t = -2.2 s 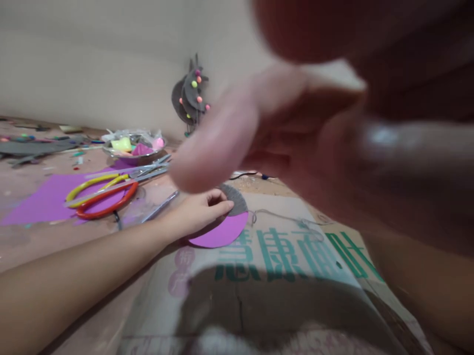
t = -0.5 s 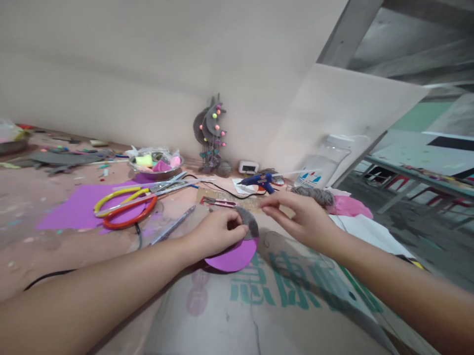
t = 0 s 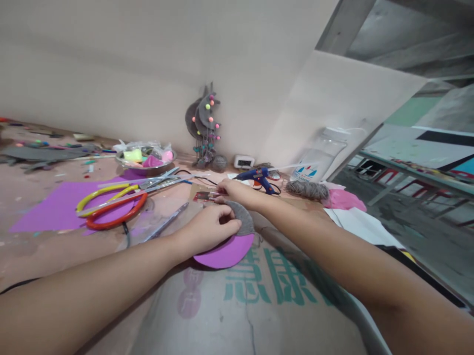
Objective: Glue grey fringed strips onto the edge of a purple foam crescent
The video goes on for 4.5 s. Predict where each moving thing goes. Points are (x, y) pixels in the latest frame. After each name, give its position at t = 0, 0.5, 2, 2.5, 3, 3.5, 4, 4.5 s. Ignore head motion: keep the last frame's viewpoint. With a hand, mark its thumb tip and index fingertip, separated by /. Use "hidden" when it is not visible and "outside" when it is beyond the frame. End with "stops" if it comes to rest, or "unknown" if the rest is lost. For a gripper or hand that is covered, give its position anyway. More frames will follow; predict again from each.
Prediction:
purple foam crescent half wrapped in grey yarn: (240, 238) (240, 235) (239, 239) (241, 234) (246, 234) (248, 239) (244, 240) (254, 239)
small pink thread snips: (210, 196) (263, 186) (259, 221) (264, 220) (262, 222) (264, 217) (268, 228) (271, 231)
left hand: (239, 221)/(231, 230) (239, 219)/(231, 229) (239, 222)/(229, 232) (241, 219)/(232, 227) (241, 223)/(245, 223) (244, 219)/(237, 232) (233, 221)/(234, 210) (238, 220)/(245, 208)
right hand: (213, 199)/(216, 200) (266, 197)/(252, 189) (262, 224)/(252, 217) (265, 225)/(256, 213) (261, 226)/(253, 213) (262, 224)/(257, 216) (265, 231)/(260, 228) (260, 232)/(253, 232)

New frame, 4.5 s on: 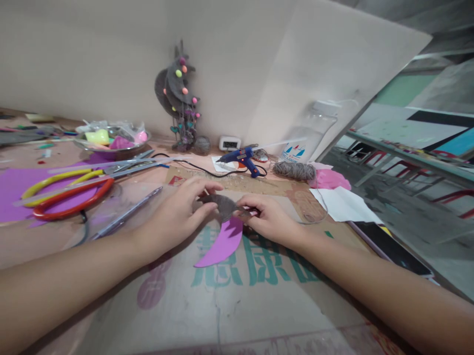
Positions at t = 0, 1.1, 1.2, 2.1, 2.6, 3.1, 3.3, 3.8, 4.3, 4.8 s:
purple foam crescent half wrapped in grey yarn: (231, 221) (220, 216) (219, 216) (221, 218) (221, 218) (220, 226) (221, 226) (222, 226) (222, 226) (221, 221)
small pink thread snips: (249, 212) (244, 204) (242, 205) (237, 206) (242, 200) (237, 207) (237, 205) (237, 205) (238, 205) (243, 202)
left hand: (213, 202)/(221, 189) (218, 203)/(210, 217) (218, 203)/(209, 216) (218, 205)/(207, 219) (218, 207)/(208, 218) (218, 214)/(210, 224) (219, 215)/(209, 225) (219, 216)/(208, 226) (218, 216)/(208, 225) (217, 209)/(206, 221)
right hand: (239, 214)/(232, 214) (247, 206)/(239, 197) (242, 212)/(237, 198) (239, 212)/(237, 203) (244, 205)/(238, 196) (237, 213)/(236, 200) (237, 212)/(235, 201) (237, 212)/(236, 203) (240, 210)/(236, 201) (244, 209)/(240, 199)

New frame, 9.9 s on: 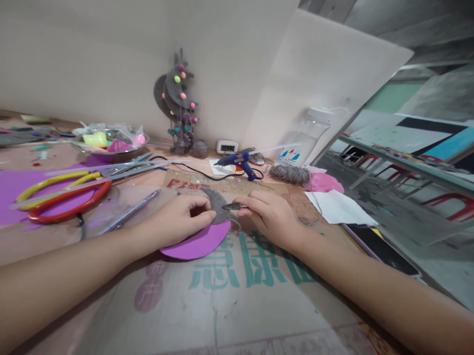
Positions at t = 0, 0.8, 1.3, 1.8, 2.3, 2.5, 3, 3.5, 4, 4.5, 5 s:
purple foam crescent half wrapped in grey yarn: (218, 224) (221, 225) (223, 228) (220, 228) (221, 227) (220, 228) (218, 228) (218, 223) (219, 221) (215, 212) (214, 201)
small pink thread snips: (236, 206) (254, 204) (256, 202) (249, 207) (240, 206) (236, 207) (236, 207) (244, 199) (250, 213) (237, 197) (240, 200)
left hand: (214, 213)/(205, 223) (215, 213)/(208, 224) (218, 216)/(208, 228) (219, 215)/(204, 227) (218, 214)/(203, 225) (218, 214)/(202, 225) (217, 215)/(203, 225) (216, 210)/(204, 222) (217, 208)/(202, 221) (213, 199)/(202, 211) (213, 191)/(199, 202)
right hand: (239, 210)/(235, 202) (237, 210)/(236, 200) (240, 202)/(237, 212) (235, 209)/(231, 210) (242, 210)/(235, 200) (240, 209)/(234, 202) (240, 208)/(233, 204) (244, 206)/(239, 196) (237, 218)/(233, 219) (246, 197)/(239, 180) (254, 172)/(259, 162)

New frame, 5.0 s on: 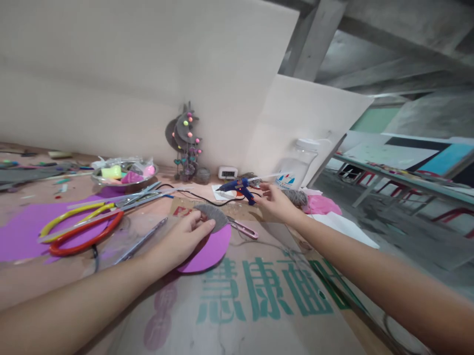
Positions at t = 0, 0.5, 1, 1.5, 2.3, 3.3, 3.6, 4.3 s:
blue hot glue gun: (238, 185) (240, 183) (263, 191) (231, 183) (269, 216) (263, 231) stops
right hand: (253, 198)/(257, 188) (239, 194)/(242, 193) (253, 204)/(252, 207) (227, 191)/(226, 194) (258, 221)/(258, 236) (252, 238)/(254, 243) (252, 237)/(253, 236) (252, 237)/(253, 236)

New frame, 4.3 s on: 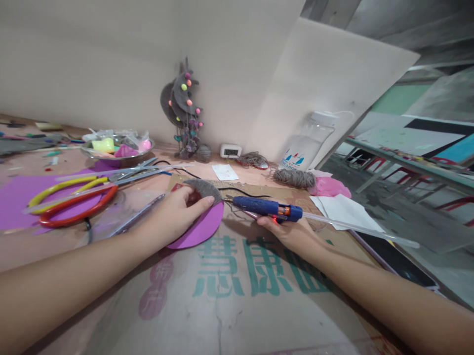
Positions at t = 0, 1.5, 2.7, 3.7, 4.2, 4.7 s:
purple foam crescent half wrapped in grey yarn: (212, 208) hidden (213, 206) (218, 216) (221, 220) (219, 212)
blue hot glue gun: (268, 209) (276, 169) (245, 164) stops
right hand: (254, 215)/(256, 214) (265, 177)/(260, 179) (230, 208)/(231, 193) (236, 203)/(236, 212) (235, 205)/(235, 214) (239, 201)/(236, 198)

